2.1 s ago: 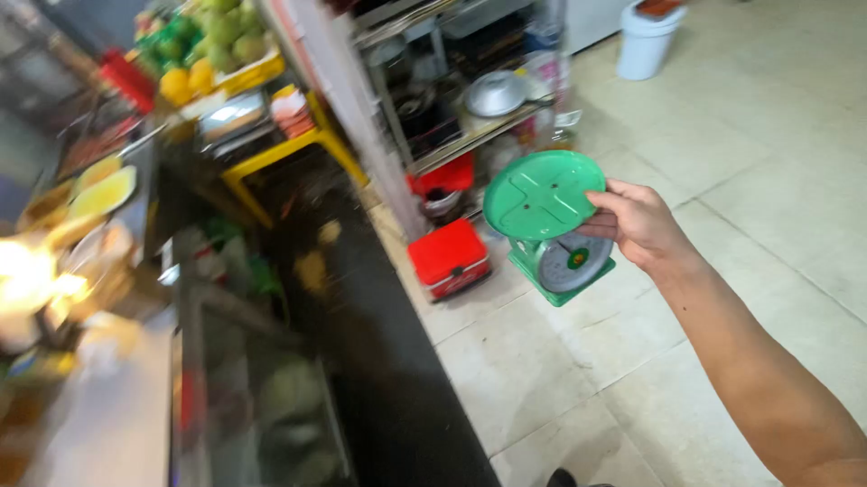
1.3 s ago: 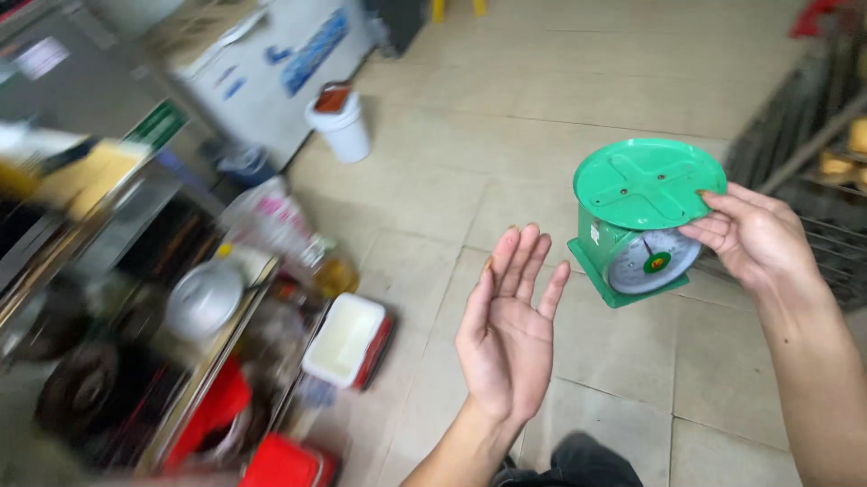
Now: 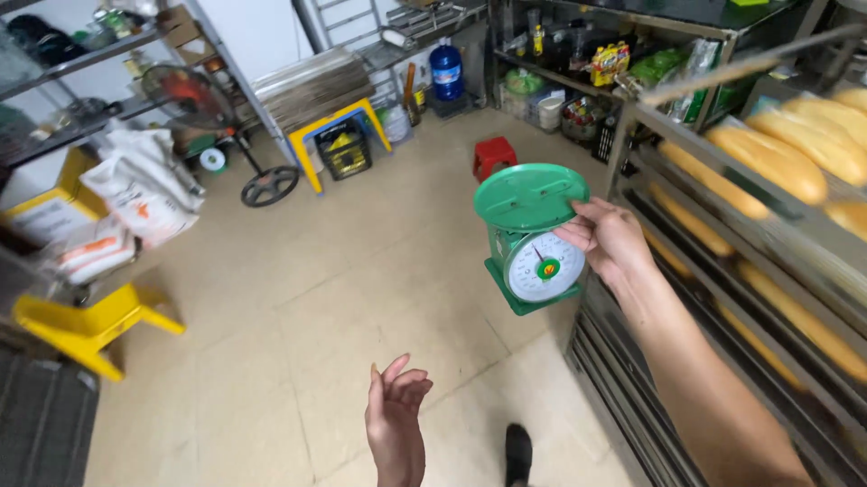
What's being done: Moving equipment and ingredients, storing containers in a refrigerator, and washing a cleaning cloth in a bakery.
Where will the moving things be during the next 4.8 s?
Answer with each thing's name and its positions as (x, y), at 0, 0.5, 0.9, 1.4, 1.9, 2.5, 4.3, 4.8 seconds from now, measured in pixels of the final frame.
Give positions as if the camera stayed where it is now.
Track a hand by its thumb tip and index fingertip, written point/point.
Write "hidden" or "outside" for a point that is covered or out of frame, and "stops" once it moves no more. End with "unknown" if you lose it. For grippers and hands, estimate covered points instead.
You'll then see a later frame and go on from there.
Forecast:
green kitchen scale: (534, 237) (520, 94) (562, 37) outside outside outside hidden hidden
large steel mixing bowl: hidden hidden outside outside outside outside (489, 16) (390, 75)
left hand: (372, 377)/(407, 361) (414, 152)/(435, 157) (474, 86)/(479, 89) (534, 17)/(541, 24) (552, 4)/(556, 11) outside outside (391, 22)/(382, 37)
right hand: (581, 205)/(571, 203) (544, 76)/(540, 74) (586, 19)/(586, 20) outside outside outside outside (384, 37)/(377, 39)

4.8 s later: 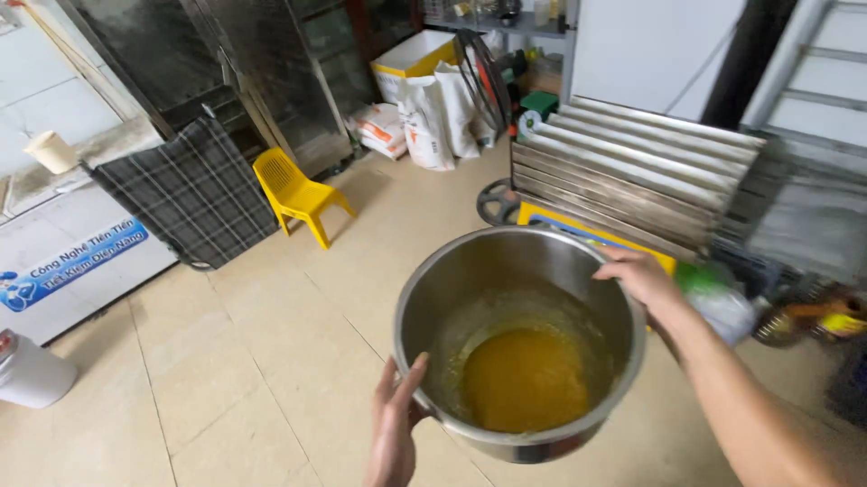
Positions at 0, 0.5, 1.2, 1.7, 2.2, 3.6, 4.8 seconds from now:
large steel mixing bowl: (520, 341) (397, 200) (388, 93) (397, 43) (424, 29) (467, 1) outside
small metal bowl of black jelly: hidden (509, 19) (509, 19) (509, 19) (509, 19) (510, 22) (535, 26)
left hand: (423, 358)/(419, 339) (330, 198)/(328, 201) (345, 102)/(343, 102) (363, 52)/(361, 49) (394, 35)/(390, 32) (446, 9)/(446, 8) outside
right hand: (603, 275)/(596, 259) (448, 150)/(440, 140) (424, 62)/(420, 56) (430, 23)/(430, 20) (453, 18)/(453, 19) (510, 35)/(510, 35) (541, 38)/(540, 43)

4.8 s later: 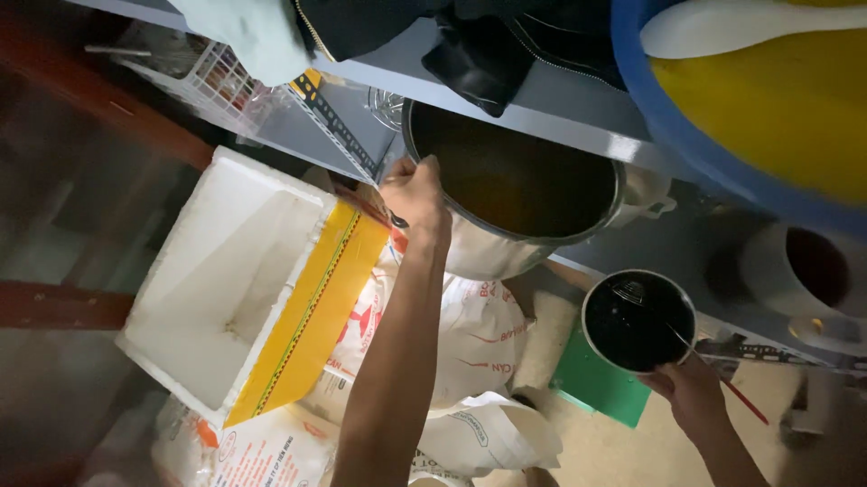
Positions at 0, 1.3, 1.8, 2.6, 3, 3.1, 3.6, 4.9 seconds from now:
small metal bowl of black jelly: (638, 321) outside outside (854, 275) (859, 287) (852, 288) outside outside
clear plastic pitcher of dark tea: (797, 271) (797, 271) (797, 271) (797, 271) (787, 312) (780, 314) (780, 320) outside
left hand: (428, 160)/(429, 171) (769, 237)/(767, 241) (771, 225)/(763, 208) (742, 231)/(755, 213) (762, 254)/(764, 241) (750, 270)/(747, 255) (756, 277)/(750, 278) unknown
right hand: (660, 349)/(649, 338) outside outside (861, 301)/outside (854, 318)/(808, 320) (845, 316)/(797, 324) (830, 321)/(793, 325) outside

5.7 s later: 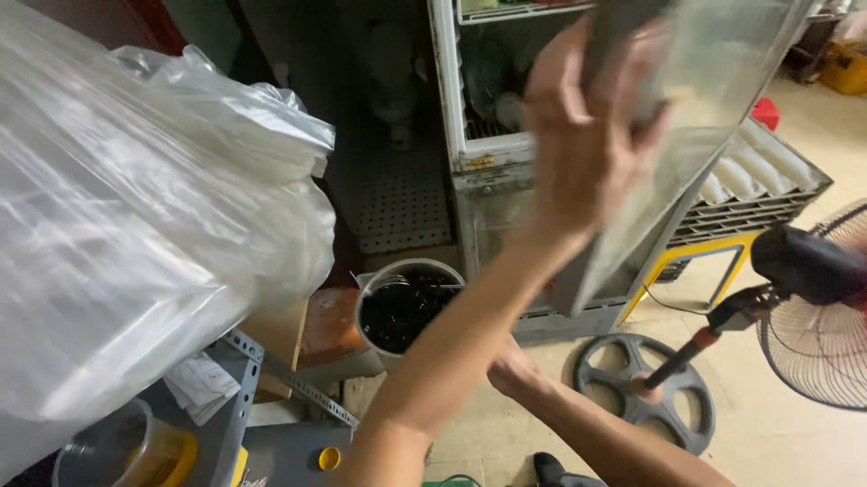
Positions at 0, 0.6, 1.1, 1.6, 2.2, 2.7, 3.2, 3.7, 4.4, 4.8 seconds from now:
small metal bowl of black jelly: (406, 308) (503, 163) (527, 45) (528, 26) (527, 19) (513, 36) (513, 54) (506, 59) stops
clear plastic pitcher of dark tea: (402, 338) (499, 217) (523, 103) (526, 87) (523, 71) (509, 78) (510, 89) (504, 93) stops
glass refrigerator door: (684, 115) (794, 155) (728, 94) (728, 94) (728, 94) (728, 94) (728, 94) (728, 94) (866, 178) (705, 122)
left hand: (687, 96)/(659, 49) (761, 177)/(758, 103) (665, 159)/(660, 90) (492, 170)/(481, 160) (498, 197)/(491, 195) (486, 195)/(478, 195) (491, 199)/(485, 203) (539, 215)/(535, 218) (660, 221)/(664, 225) (611, 176)/(598, 128)
right hand: (462, 336)/(453, 332) (554, 193)/(543, 205) (565, 89)/(566, 87) (571, 44)/(569, 57) (556, 31)/(554, 44) (538, 52)/(533, 65) (537, 76)/(530, 88) (568, 125)/(570, 129) (766, 227)/(779, 188) outside

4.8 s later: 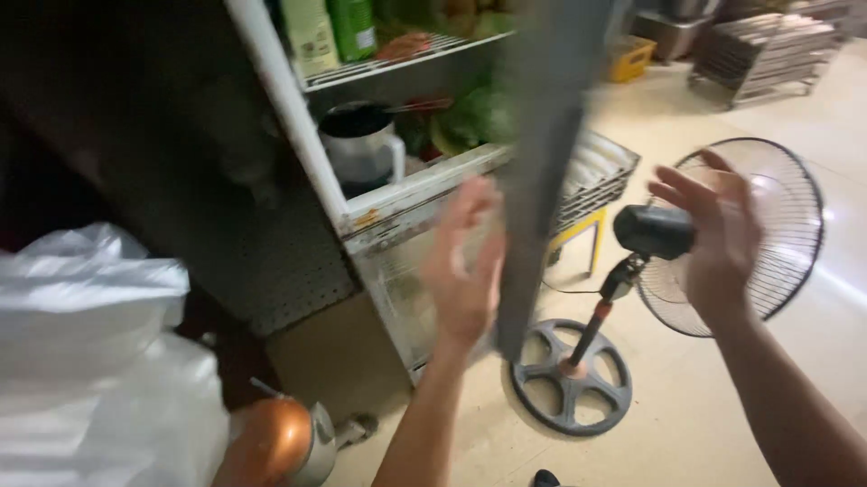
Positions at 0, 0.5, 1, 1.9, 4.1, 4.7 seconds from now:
glass refrigerator door: (553, 149) (456, 53) (675, 45) hidden hidden hidden
left hand: (501, 227)/(473, 182) (447, 151)/(421, 157) outside outside outside outside
right hand: (712, 195)/(702, 158) (802, 185)/(799, 178) outside outside outside outside

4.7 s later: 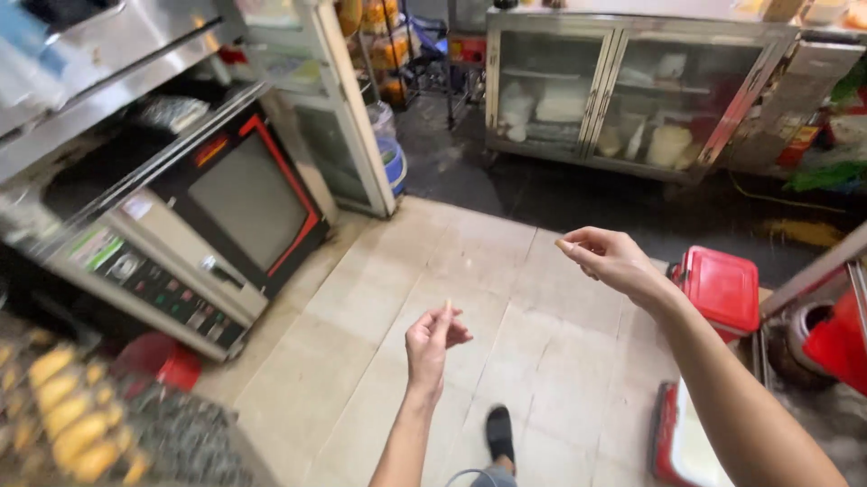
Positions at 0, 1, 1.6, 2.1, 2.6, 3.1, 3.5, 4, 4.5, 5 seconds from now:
dark checkered cleaning cloth: hidden outside outside outside outside outside outside (420, 10) outside outside
left hand: (447, 305)/(459, 313) (547, 47)/(541, 47) outside outside outside outside/(516, 5) outside (415, 5)/(416, 8) outside outside
right hand: (565, 243)/(563, 245) (595, 12)/(591, 19) outside outside outside outside outside (442, 8)/(438, 13) (418, 4)/(415, 10) outside

